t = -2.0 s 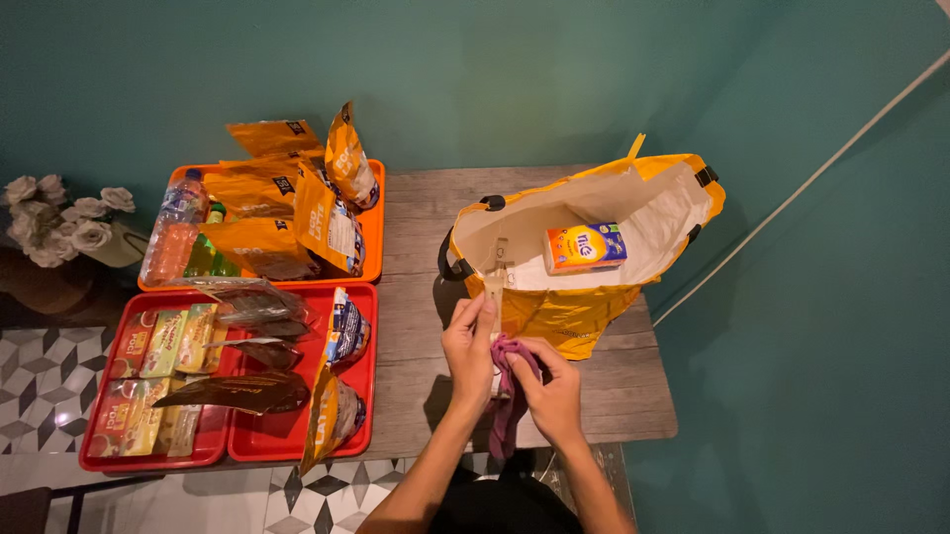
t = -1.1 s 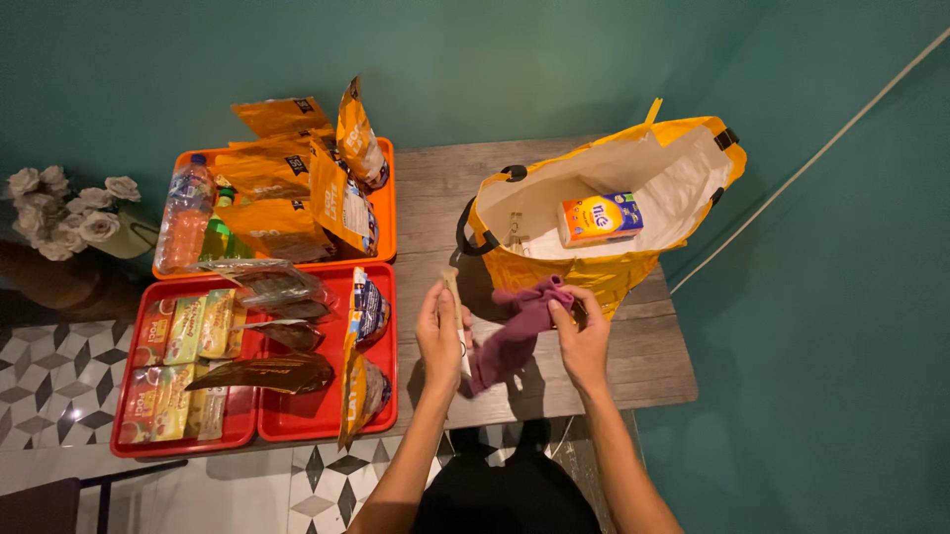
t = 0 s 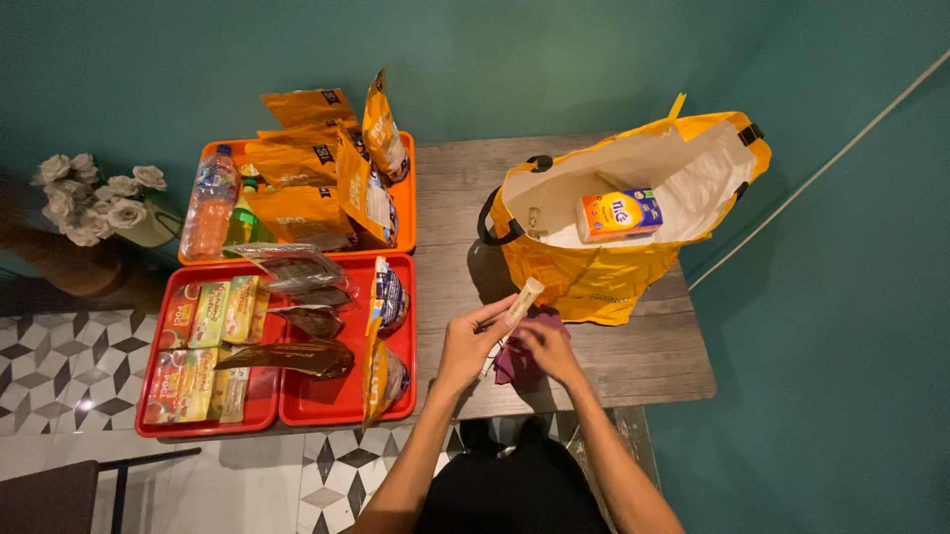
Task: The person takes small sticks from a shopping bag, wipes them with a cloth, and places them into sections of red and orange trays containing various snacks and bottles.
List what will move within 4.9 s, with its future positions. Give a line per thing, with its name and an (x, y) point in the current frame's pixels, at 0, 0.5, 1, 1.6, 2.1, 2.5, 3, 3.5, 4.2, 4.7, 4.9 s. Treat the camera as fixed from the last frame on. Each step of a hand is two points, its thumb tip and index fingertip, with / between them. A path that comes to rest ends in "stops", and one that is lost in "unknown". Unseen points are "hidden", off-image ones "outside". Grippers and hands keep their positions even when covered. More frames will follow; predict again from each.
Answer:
beige and white stick sachet: (514, 317) (530, 326) (535, 306) (535, 318) (468, 320) (421, 331) (418, 342) (427, 347) (375, 353) (280, 374) (236, 380)
left hand: (512, 318)/(514, 296) (533, 328)/(527, 296) (509, 311)/(486, 285) (504, 319)/(505, 304) (461, 328)/(471, 321) (410, 330)/(422, 323) (407, 342)/(422, 330) (420, 371)/(430, 351) (367, 383)/(378, 361) (266, 398)/(286, 376) (221, 406)/(244, 383)
right hand: (520, 332)/(515, 321) (553, 303)/(542, 294) (587, 302)/(577, 292) (585, 325)/(577, 322) (516, 345)/(518, 334) (438, 373)/(439, 366) (424, 378)/(426, 362) (435, 380)/(436, 362) (384, 388)/(386, 368) (284, 408)/(291, 387) (235, 418)/(243, 396)

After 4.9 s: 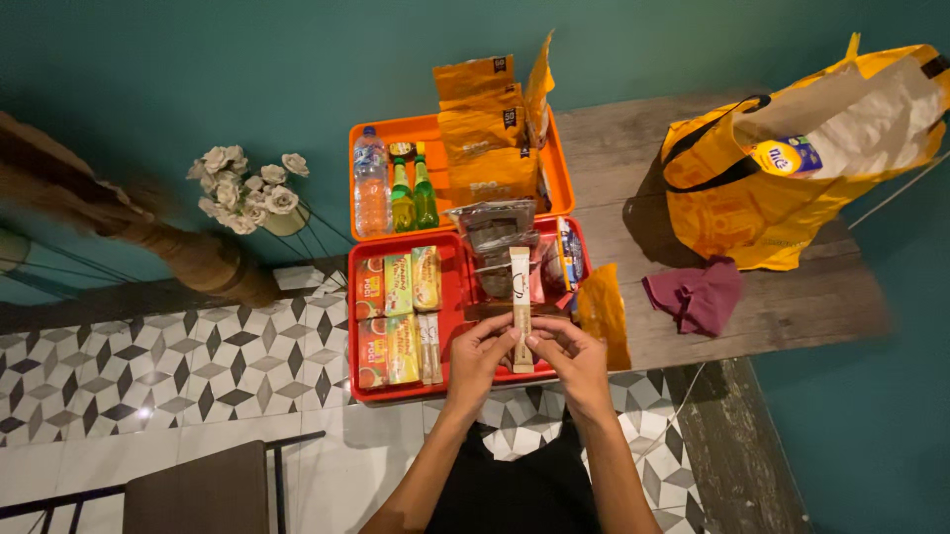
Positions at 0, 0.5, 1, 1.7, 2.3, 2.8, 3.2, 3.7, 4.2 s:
beige and white stick sachet: (521, 309) (477, 318) (451, 343) (449, 349) (445, 343) stops
left hand: (515, 332)/(519, 314) (475, 343)/(480, 327) (451, 364)/(454, 352) (436, 365)/(437, 354) (434, 376)/(436, 348) (441, 381)/(445, 343) stops
right hand: (533, 340)/(529, 323) (491, 346)/(489, 332) (465, 367)/(463, 354) (463, 365)/(462, 359) (459, 357)/(461, 348) (457, 359)/(461, 352) (456, 359)/(461, 351) (452, 363)/(454, 341) (451, 362)/(453, 341)

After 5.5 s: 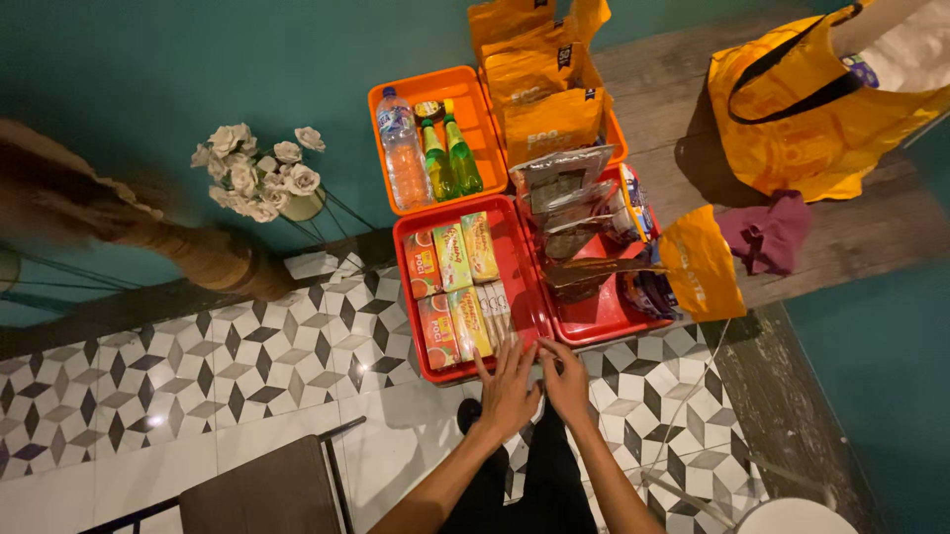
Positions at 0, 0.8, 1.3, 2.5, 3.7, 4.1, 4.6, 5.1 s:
left hand: (539, 387)/(532, 341) (544, 395)/(521, 347) (616, 357)/(588, 315) (696, 322)/(674, 279) (860, 247)/(836, 209) (850, 239)/(831, 200) (871, 215)/(857, 176) (946, 124)/(940, 92)
right hand: (544, 350)/(541, 337) (599, 388)/(617, 354) (692, 362)/(706, 319) (748, 320)/(761, 277) (910, 238)/(911, 198) (905, 230)/(910, 194) (933, 199)/(941, 160) outside

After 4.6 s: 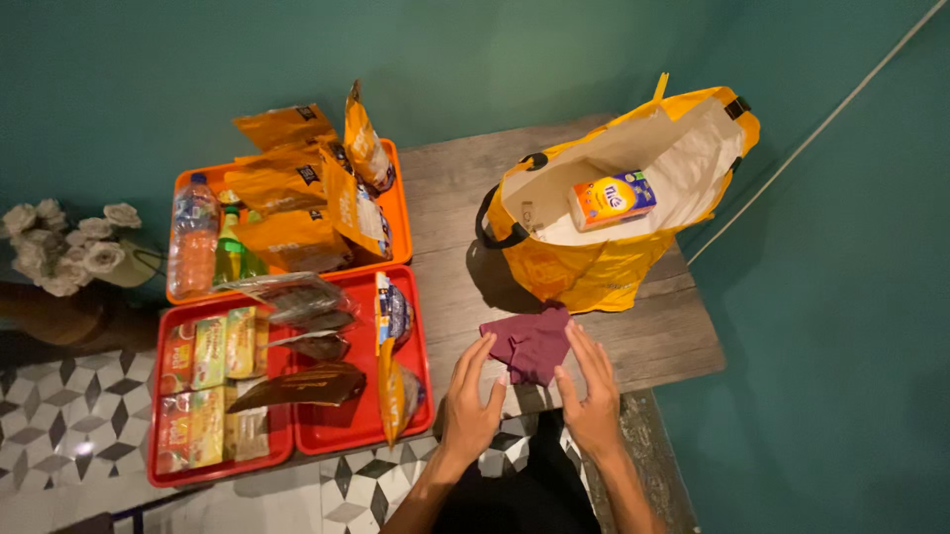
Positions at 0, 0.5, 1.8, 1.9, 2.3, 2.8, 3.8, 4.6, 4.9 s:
beige and white stick sachet: hidden (558, 238) (558, 238) (557, 239) (556, 249) (564, 251) (621, 184) (547, 244) (552, 252)
left hand: (501, 378)/(490, 337) (600, 285)/(595, 253) (609, 288)/(607, 284) (610, 291)/(609, 286) (611, 291)/(612, 287) (610, 297)/(612, 292) (570, 224)/(584, 210) (501, 264)/(510, 238) (506, 264)/(502, 239)
right hand: (558, 368)/(570, 329) (665, 262)/(672, 217) (538, 241)/(539, 240) (541, 250)/(540, 237) (537, 266)/(552, 263) (550, 269)/(556, 263) (601, 252)/(591, 246) (550, 378)/(528, 341) (547, 353)/(547, 333)

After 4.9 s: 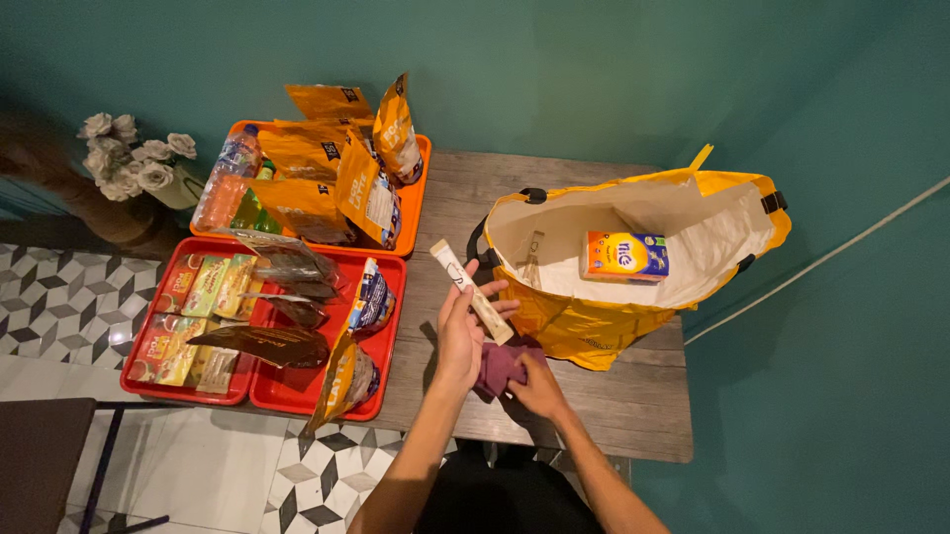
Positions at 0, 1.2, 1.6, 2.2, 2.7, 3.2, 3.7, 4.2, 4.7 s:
purple cloth: (503, 368) (557, 298) (562, 303) (574, 313) (566, 305) (573, 313) (585, 316) (596, 340) (603, 347)
beige and white stick sachet: (472, 292) (509, 246) (520, 250) (534, 255) (531, 258) (539, 262) (553, 279) (566, 315) (571, 329)
left hand: (466, 287)/(475, 261) (507, 242)/(518, 217) (512, 242)/(533, 221) (525, 243)/(538, 217) (522, 249)/(540, 224) (531, 253)/(554, 230) (544, 272)/(558, 241) (556, 296)/(579, 275) (558, 307)/(574, 281)
right hand: (509, 383)/(515, 364) (551, 322)/(552, 292) (562, 304)/(559, 282) (564, 288)/(562, 267) (558, 285)/(559, 267) (563, 294)/(564, 273) (571, 306)/(569, 286) (582, 316)/(584, 298) (589, 318)/(594, 304)

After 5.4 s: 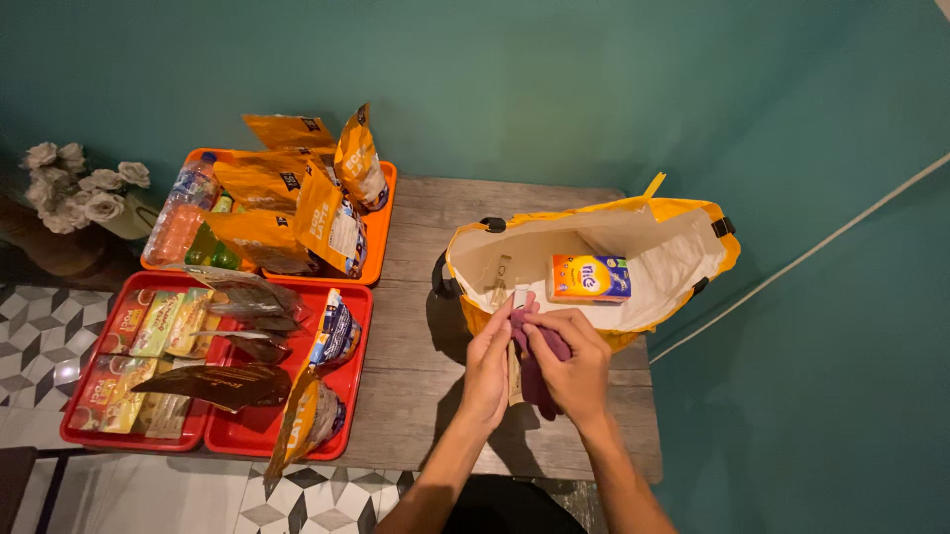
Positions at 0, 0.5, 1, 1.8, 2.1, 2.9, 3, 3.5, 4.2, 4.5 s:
purple cloth: (539, 360) (534, 350) (541, 349) (543, 355) (545, 346) (529, 369) (523, 380) (524, 383) (524, 379) (525, 387)
beige and white stick sachet: (517, 347) (510, 346) (513, 346) (513, 348) (514, 346) (506, 330) (503, 331) (499, 326) stops
left hand: (507, 321)/(519, 294) (504, 320)/(518, 295) (511, 325)/(518, 290) (508, 326)/(514, 291) (508, 322)/(512, 288) (498, 309)/(501, 276) (494, 309)/(496, 278) (491, 303)/(494, 274) stops
right hand: (531, 329)/(533, 313) (528, 316)/(529, 301) (535, 312)/(533, 294) (537, 314)/(538, 298) (539, 308)/(540, 293) (519, 335)/(522, 320) (516, 341)/(519, 325) (516, 345)/(516, 330) (518, 344)/(519, 329) (515, 351)/(515, 337)

